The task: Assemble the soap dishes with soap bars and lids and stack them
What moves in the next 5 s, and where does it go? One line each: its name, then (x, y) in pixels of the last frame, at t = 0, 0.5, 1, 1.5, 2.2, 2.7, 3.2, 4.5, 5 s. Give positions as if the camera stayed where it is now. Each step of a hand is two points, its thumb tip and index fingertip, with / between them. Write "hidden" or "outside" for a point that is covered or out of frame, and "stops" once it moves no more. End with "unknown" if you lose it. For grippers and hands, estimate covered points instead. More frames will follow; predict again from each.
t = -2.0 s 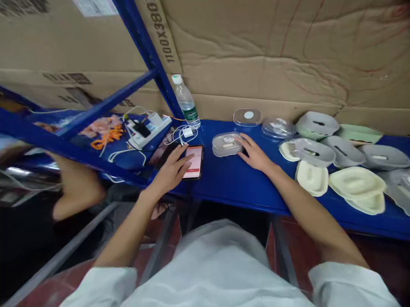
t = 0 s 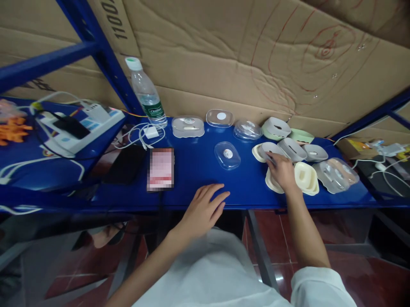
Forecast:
gray slotted soap tray: (272, 151) (216, 183) (207, 182) (211, 172) (212, 162) (209, 168) (206, 169) (198, 149) (198, 149)
cream soap dish base: (258, 153) (258, 153) (261, 152) (232, 167) (212, 173) (209, 180) hidden hidden hidden
clear oval lid with sticker: (227, 154) (227, 154) (227, 154) (227, 154) (227, 154) (223, 145) (203, 164) (198, 145) (198, 145)
clear oval lid with sticker: (220, 118) (220, 118) (220, 118) (220, 118) (220, 118) (220, 118) (220, 118) (215, 118) (224, 138)
left hand: (222, 203)/(230, 195) (210, 203)/(217, 199) (201, 201)/(208, 196) (207, 187)/(211, 182) (205, 173)/(207, 168) (203, 181)/(201, 176) (203, 180)/(190, 159) (202, 180)/(196, 162) (202, 182)/(200, 165)
right hand: (268, 158)/(266, 153) (246, 175)/(238, 161) (254, 162)/(254, 155) (240, 174)/(242, 158) (225, 179)/(221, 168) (224, 153)/(225, 141) (211, 179)/(201, 167) (215, 131)/(215, 114) (231, 153)/(229, 143)

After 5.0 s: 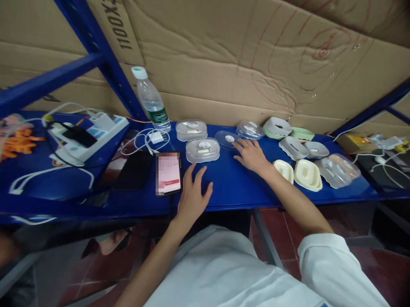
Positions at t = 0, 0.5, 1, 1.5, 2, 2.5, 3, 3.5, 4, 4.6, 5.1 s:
cream soap dish base: (284, 171) (252, 173) (226, 177) (230, 187) (224, 180) (217, 177) (217, 177) (217, 177) (223, 178) (218, 186) hidden
gray slotted soap tray: (293, 148) (293, 148) (287, 147) (224, 174) (241, 164) (263, 166) (258, 160) (259, 161) (262, 163) (215, 174) (217, 176)
left hand: (210, 183)/(207, 167) (220, 191)/(226, 178) (219, 189)/(221, 187) (216, 190)/(221, 173) (223, 193)/(224, 172) (254, 180)/(254, 165) (253, 175)/(257, 164) (248, 176)/(252, 165) (227, 191)/(228, 173) (214, 193)/(213, 173) (214, 191)/(211, 179)
right hand: (236, 153)/(233, 143) (263, 189)/(246, 178) (286, 155)/(289, 150) (235, 185)/(227, 180) (244, 176)/(241, 170) (280, 162)/(274, 162) (254, 170)/(256, 163) (259, 168)/(263, 157) (255, 175)/(261, 159) (216, 190)/(211, 173) (231, 156)/(236, 142)

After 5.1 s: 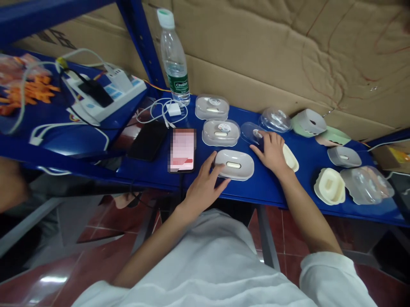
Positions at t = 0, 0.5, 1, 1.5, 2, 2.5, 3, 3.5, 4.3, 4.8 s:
gray slotted soap tray: (220, 134) (220, 134) (220, 134) (220, 134) (220, 134) (220, 134) (220, 134) (220, 134) (216, 130) (214, 128)
clear oval lid with sticker: (221, 130) (221, 130) (221, 130) (221, 130) (221, 130) (221, 130) (221, 130) (221, 130) (217, 125) (214, 123)
clear oval lid with sticker: (253, 133) (241, 162) (236, 163) (237, 160) (236, 167) (236, 167) (237, 168) (245, 166) (247, 111) (247, 111)
gray slotted soap tray: (234, 165) (233, 166) (234, 167) (235, 164) (235, 169) (235, 170) (236, 171) (243, 169) (246, 115) (246, 115)
left hand: (227, 179)/(226, 166) (225, 178)/(217, 150) (226, 179)/(224, 153) (225, 177)/(224, 152) (228, 183)/(227, 157) (229, 184)/(229, 159) (229, 186)/(229, 161) (232, 182)/(231, 155) (217, 131)/(209, 113) (216, 111)/(212, 99)
right hand: (250, 146)/(258, 131) (252, 171)/(248, 154) (244, 181)/(236, 166) (239, 179)/(235, 161) (241, 183)/(237, 165) (241, 184)/(234, 169) (243, 185)/(235, 171) (248, 181)/(243, 166) (255, 138)/(251, 131) (237, 131)/(234, 127)

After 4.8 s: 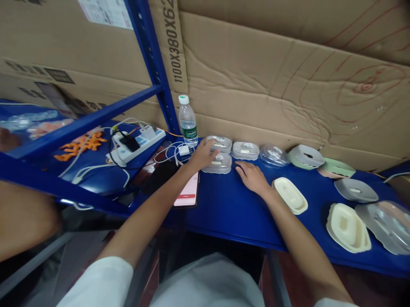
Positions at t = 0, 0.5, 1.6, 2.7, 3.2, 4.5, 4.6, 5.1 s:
gray slotted soap tray: (217, 164) (217, 164) (216, 160) (215, 160) (214, 160) (214, 161) (213, 160) (210, 159)
left hand: (218, 150)/(215, 140) (215, 147)/(213, 137) (212, 165)/(210, 146) (211, 167)/(209, 148) (209, 167)/(208, 154) (208, 168)/(210, 154) (206, 168)/(210, 153) (205, 167)/(211, 150)
right hand: (237, 166)/(235, 161) (224, 176)/(231, 160) (219, 185)/(215, 177) (225, 178)/(223, 172) (230, 173)/(228, 168) (231, 177)/(228, 175) (230, 177)/(228, 176) (273, 161)/(279, 147)

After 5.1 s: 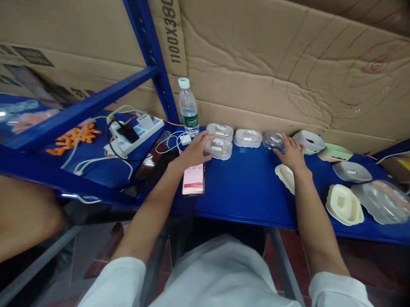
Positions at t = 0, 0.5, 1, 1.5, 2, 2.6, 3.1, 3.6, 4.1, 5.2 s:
cream soap dish base: (286, 177) (286, 181) (267, 171) (250, 174) (243, 170) (245, 172) (245, 170) (247, 175) (253, 143) (253, 154)
clear oval lid with sticker: hidden hidden hidden (273, 145) (273, 141) (276, 147) (250, 166) (270, 159) (272, 159) (272, 164)
gray slotted soap tray: (310, 141) (310, 141) (310, 141) (310, 141) (310, 141) (310, 141) (310, 141) (310, 141) (307, 139) (256, 167)
left hand: (210, 157)/(215, 140) (215, 157)/(216, 141) (240, 166)/(243, 155) (240, 177)/(240, 178) (237, 179)/(240, 168) (237, 183)/(242, 165) (239, 181)/(243, 160) (233, 184)/(239, 173) (239, 156)/(237, 149) (243, 165)/(236, 162)
right hand: (276, 149)/(282, 135) (286, 180)/(286, 167) (278, 148)/(284, 133) (273, 152)/(279, 139) (277, 149)/(281, 138) (269, 156)/(268, 144) (250, 181)/(244, 167) (276, 161)/(273, 149) (296, 153)/(294, 143) (269, 171)/(267, 158)

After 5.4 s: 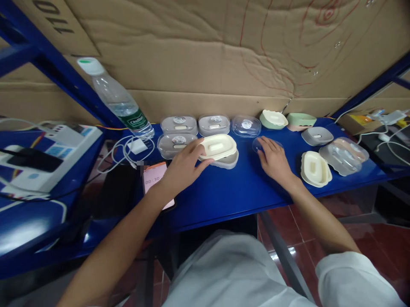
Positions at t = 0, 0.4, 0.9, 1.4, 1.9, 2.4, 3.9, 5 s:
cream soap dish base: (218, 147) (222, 149) (246, 137) (250, 157) (228, 175) (232, 172) hidden hidden
clear oval lid with sticker: (265, 146) (277, 149) stops
gray slotted soap tray: (227, 160) (227, 156) (228, 150) (212, 157) (222, 162) (232, 159) (219, 160) (211, 152)
clear oval lid with sticker: (246, 126) (246, 126) (246, 126) (246, 126) (246, 126) (246, 126) (242, 128) (212, 146)
left hand: (211, 159)/(205, 158) (207, 159)/(210, 149) (209, 165)/(218, 150) (211, 172)/(219, 169) (212, 169)/(224, 156) (216, 177)/(225, 170) (210, 169)/(214, 169) (203, 160)/(209, 149)
right hand: (258, 152)/(254, 138) (227, 163)/(225, 151) (249, 152)/(246, 147) (253, 172)/(247, 166) (239, 173)/(233, 164) (246, 171)/(239, 159) (244, 142)/(247, 125) (227, 159)/(215, 149)

